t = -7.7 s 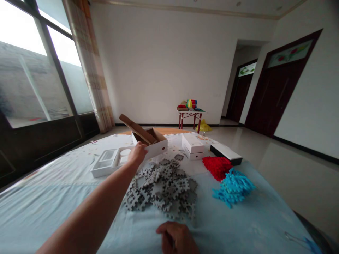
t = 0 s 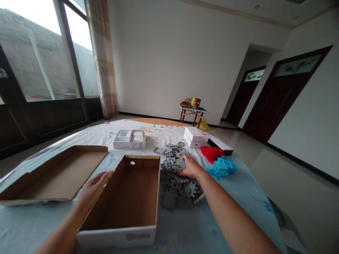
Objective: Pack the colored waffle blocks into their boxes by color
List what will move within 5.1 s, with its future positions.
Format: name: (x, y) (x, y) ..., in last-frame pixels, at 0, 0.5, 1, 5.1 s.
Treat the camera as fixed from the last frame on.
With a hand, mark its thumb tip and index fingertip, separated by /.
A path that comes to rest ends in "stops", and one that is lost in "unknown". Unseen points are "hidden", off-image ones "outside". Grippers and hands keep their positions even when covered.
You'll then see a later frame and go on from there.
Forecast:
handful of gray waffle blocks: (180, 166) (179, 169) (186, 159) (133, 194)
right hand: (179, 175)/(181, 159) (179, 178)/(175, 165) (181, 165)/(179, 156) (182, 212)/(180, 198)

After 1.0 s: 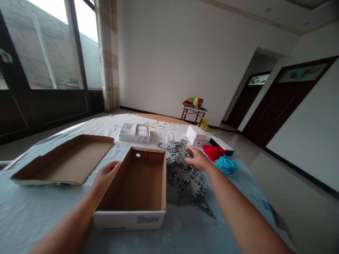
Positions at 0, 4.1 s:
handful of gray waffle blocks: (189, 155) (140, 183)
left hand: (125, 164)/(125, 167) (115, 163)/(125, 169)
right hand: (186, 159)/(184, 151) (186, 202)/(183, 190)

